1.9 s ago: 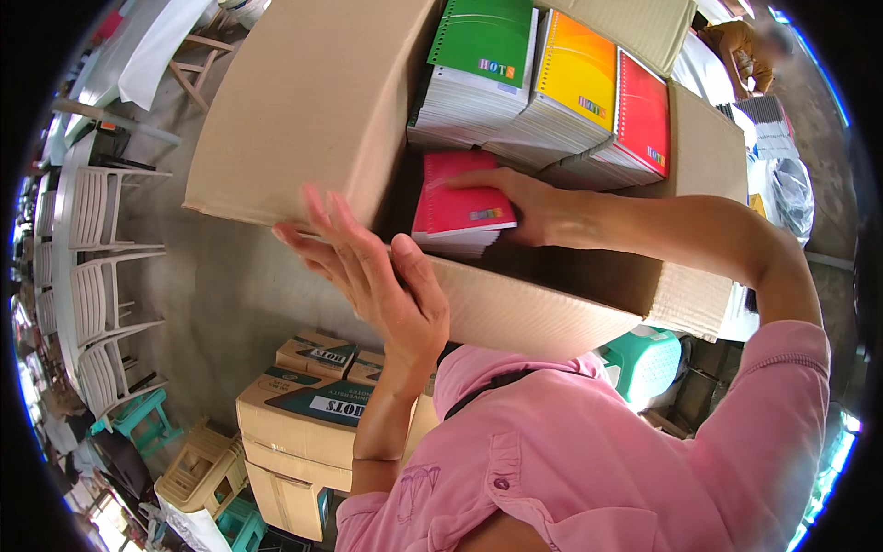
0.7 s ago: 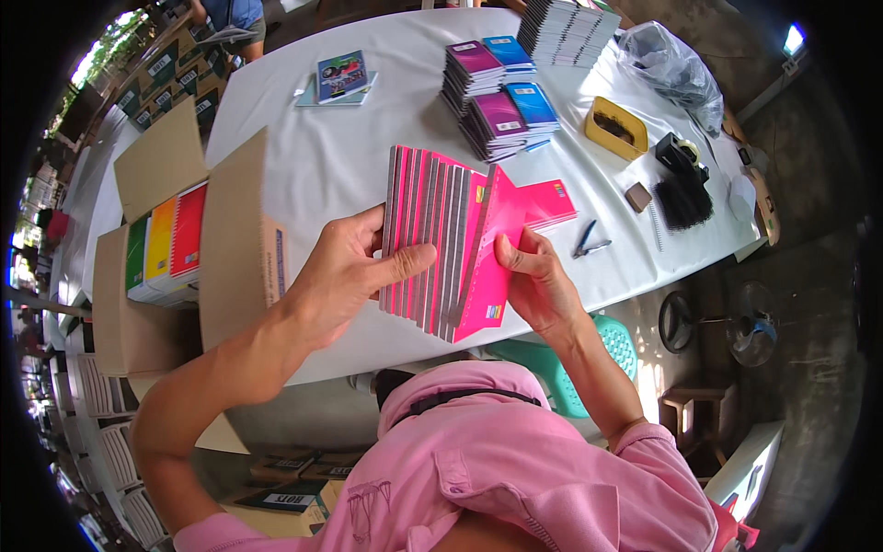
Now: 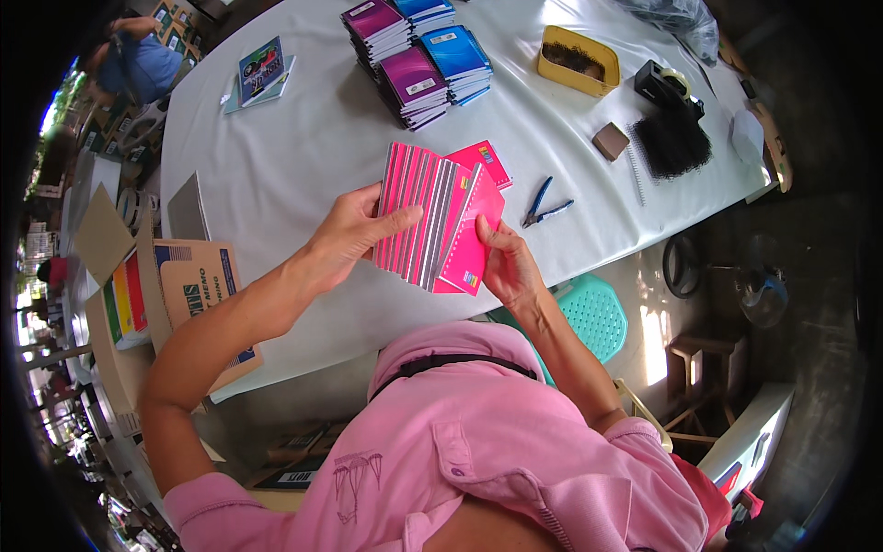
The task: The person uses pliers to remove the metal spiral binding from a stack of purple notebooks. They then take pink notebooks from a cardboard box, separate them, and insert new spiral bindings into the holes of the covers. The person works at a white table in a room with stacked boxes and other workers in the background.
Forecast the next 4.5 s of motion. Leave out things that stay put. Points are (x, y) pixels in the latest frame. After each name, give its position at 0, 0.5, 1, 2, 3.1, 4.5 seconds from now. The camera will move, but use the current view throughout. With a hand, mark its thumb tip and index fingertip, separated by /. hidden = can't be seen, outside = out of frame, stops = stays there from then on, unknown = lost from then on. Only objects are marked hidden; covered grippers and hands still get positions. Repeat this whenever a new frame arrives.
stack of pink notebooks: (433, 221) (433, 218) (429, 218) (368, 211) (357, 210) (358, 207)
left hand: (419, 207)/(418, 201) (421, 207)/(420, 203) (408, 214)/(412, 210) (348, 210)/(363, 197) (351, 225)/(322, 206) (414, 227)/(421, 209)
right hand: (482, 215)/(463, 204) (481, 212)/(466, 203) (484, 212)/(476, 201) (555, 198)/(538, 186) (417, 159)/(414, 167) (482, 194)/(480, 183)

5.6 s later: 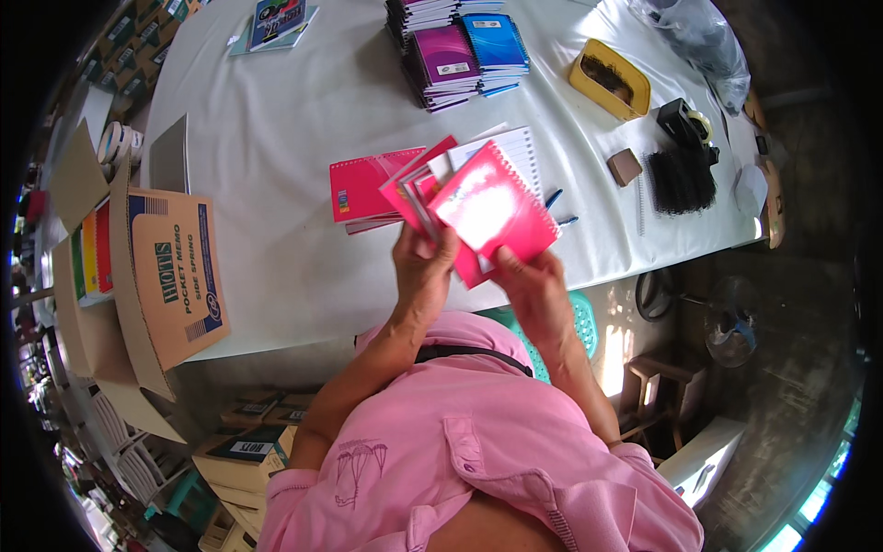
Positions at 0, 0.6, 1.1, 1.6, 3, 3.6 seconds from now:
stack of pink notebooks: (366, 190) (386, 186) (394, 187) (395, 187) (394, 187) (381, 194)
stack of pink notebooks: hidden (497, 171) (487, 176) (507, 170) (497, 180) (477, 176)
left hand: (453, 231)/(438, 191) (348, 184)/(311, 171) (359, 186)/(336, 171) (348, 183)/(338, 168) (497, 211)/(500, 201) (329, 200)/(343, 191)
right hand: (510, 239)/(497, 225) (523, 172)/(527, 147) (502, 181)/(526, 144) (426, 182)/(449, 154) (452, 164)/(449, 146) (527, 147)/(518, 147)

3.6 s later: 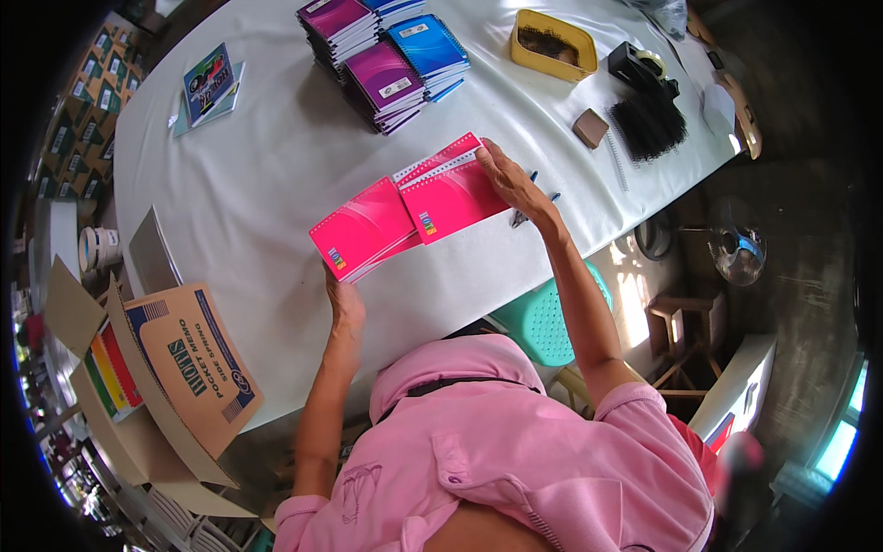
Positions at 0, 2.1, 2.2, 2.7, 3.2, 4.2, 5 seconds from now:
stack of pink notebooks: (364, 229) (442, 178) stops
stack of pink notebooks: (450, 190) (516, 145) stops
blue-handled pliers: (524, 210) (560, 181) (581, 161) (591, 171) stops
pink pocket notebook: hidden hidden hidden (432, 161) (501, 211) (548, 256) (541, 256)
black spiral coil: (615, 161) (615, 161) (615, 161) (615, 161) (615, 161) (617, 168) (580, 229)
left hand: (316, 254)/(327, 238) (380, 177)/(319, 175) (507, 162)/(472, 116) (463, 181)/(441, 143) (497, 222)/(509, 190) (559, 250)/(563, 218) (559, 247)/(551, 217)
right hand: (490, 147)/(481, 145) (569, 195)/(568, 187) (583, 175)/(584, 168) (551, 156)/(550, 146) (542, 197)/(528, 201) (609, 134)/(614, 131) (579, 240)/(574, 233)

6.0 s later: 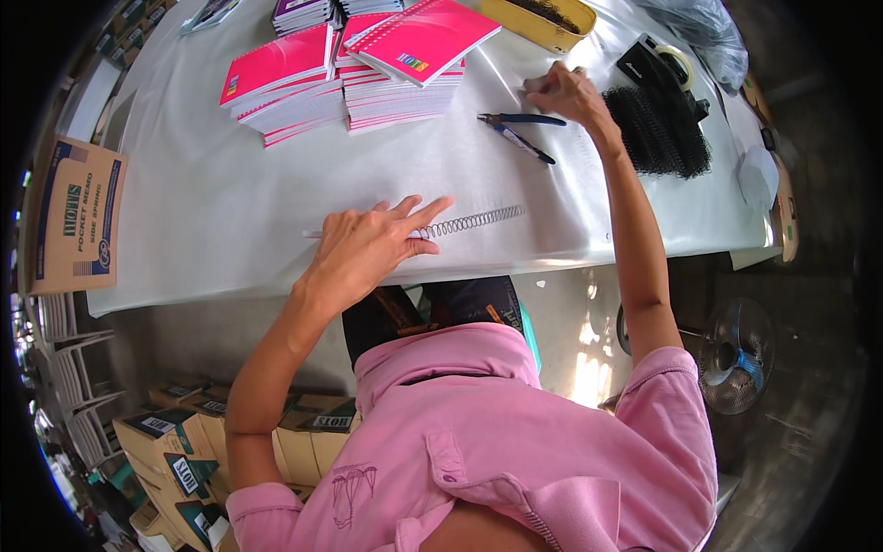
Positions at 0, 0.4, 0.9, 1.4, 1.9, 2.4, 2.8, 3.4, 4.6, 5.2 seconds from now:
blue-handled pliers: (515, 127) (515, 127) (515, 127) (515, 127) (515, 127) (515, 127) (515, 127) (515, 127) (423, 203) (435, 185)
small brown block: (544, 94) (516, 106) (443, 206) (423, 188) (416, 172) (403, 161) (397, 165) (384, 168) (593, 105) (593, 105)
pink pocket notebook: (373, 235) (369, 237) (366, 238) (375, 215) (369, 208) (368, 199) (381, 196) (391, 197) (380, 159) (348, 175)
black spiral coil: (473, 221) (472, 229) (464, 238) (466, 202) (461, 203) (432, 187) (432, 189) (412, 190) (386, 153) (356, 175)
left hand: (431, 246)/(442, 197) (421, 255)/(436, 208) (415, 249)/(422, 160) (409, 223)/(392, 144) (400, 217)/(382, 138) (378, 208)/(359, 130) (381, 193)/(306, 122) (390, 197)/(324, 131) (383, 179)/(365, 144) (345, 200)/(332, 161)
right hand: (526, 97)/(547, 75) (498, 117)/(516, 96) (473, 212)/(424, 185) (453, 170)/(441, 180) (443, 161)/(446, 174) (419, 156)/(431, 171) (416, 155)/(420, 165) (411, 155)/(404, 162) (423, 217)/(420, 172) (432, 196)/(438, 194)

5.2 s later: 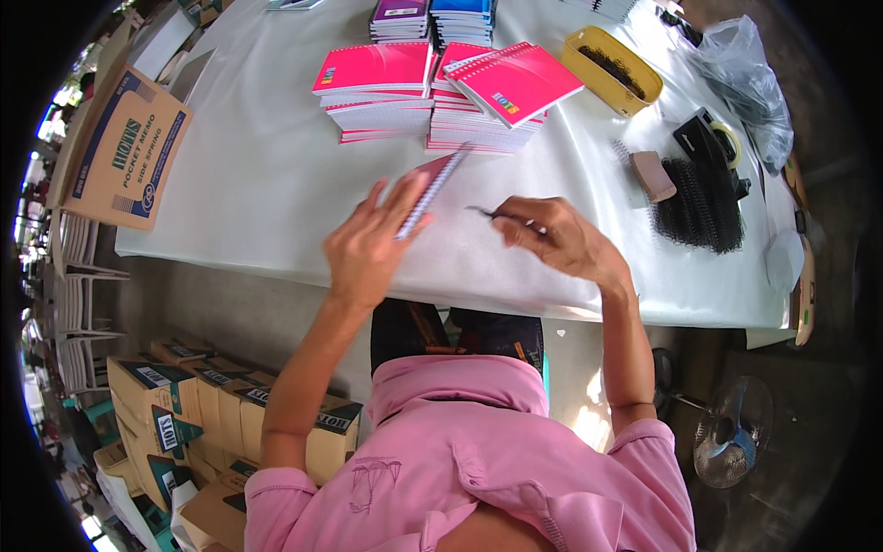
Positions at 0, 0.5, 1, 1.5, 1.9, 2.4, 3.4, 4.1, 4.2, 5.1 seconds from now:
blue-handled pliers: (505, 219) (544, 217) stops
small brown block: (653, 175) (653, 175) (653, 175) (653, 175) (652, 168) (583, 139) (583, 139) (577, 141) (582, 142) (523, 190)
pink pocket notebook: (428, 190) (264, 196) stops
pink pocket notebook: hidden (368, 66) (427, 201) (463, 223) (466, 226) (465, 226) (461, 221) (452, 254) (450, 244) (463, 228)
black spiral coil: (433, 192) (283, 188) stops
black spiral coil: hidden hidden hidden hidden hidden (632, 139) (558, 222) (543, 281) (533, 258) (532, 217)
left hand: (417, 213)/(416, 173) (297, 218)/(274, 172) (393, 193)/(408, 161) (462, 220)/(465, 157) (467, 223)/(502, 187) (477, 225)/(494, 181) (485, 222)/(496, 175) (492, 284)/(516, 246) (481, 261)/(505, 211) (479, 236)/(480, 199)
right hand: (500, 229)/(503, 228) (414, 93)/(401, 83) (468, 221)/(493, 170) (465, 236)/(469, 218) (636, 177)/(661, 153) (625, 142)/(631, 135) (521, 221)/(520, 208) (591, 157)/(578, 137) (583, 169)/(571, 138) (537, 208)/(519, 188)

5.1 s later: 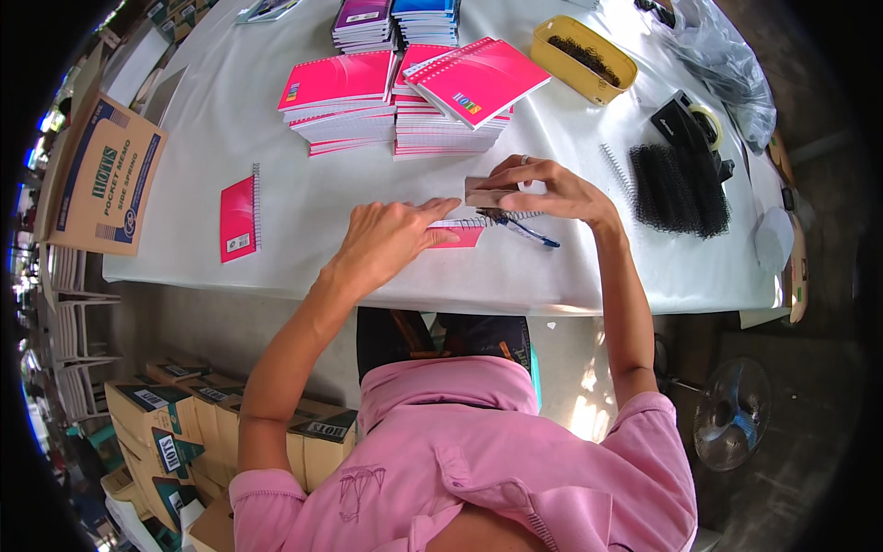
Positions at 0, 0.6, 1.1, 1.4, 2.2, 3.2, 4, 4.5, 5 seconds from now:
blue-handled pliers: (519, 225) (519, 225) (519, 225) (519, 225) (519, 225) (519, 225) (519, 225) (457, 261) (430, 280)
small brown block: (490, 192) (488, 187) (488, 187) (491, 193) (452, 221) (430, 217) (560, 170) (601, 217) (601, 217)
pink pocket notebook: (433, 235) (423, 232) (422, 235) (415, 255) (411, 248) (417, 243) (425, 241) (413, 200) (413, 203)
black spiral coil: (502, 218) (519, 227) (517, 234) (493, 245) (491, 237) (463, 239) (430, 224) (429, 202) (426, 204)
left hand: (450, 242)/(449, 203) (442, 245)/(441, 214) (441, 247)/(439, 217) (424, 271)/(430, 232) (419, 255)/(412, 203) (411, 240)/(351, 172) (398, 231)/(396, 197) (422, 240)/(407, 193) (411, 238)/(406, 190)
right hand: (505, 209)/(488, 190) (477, 231)/(486, 217) (478, 236)/(477, 221) (504, 220)/(496, 193) (468, 230)/(452, 218) (460, 211)/(438, 206) (551, 191)/(556, 164) (469, 267)/(461, 235) (447, 275)/(437, 275)

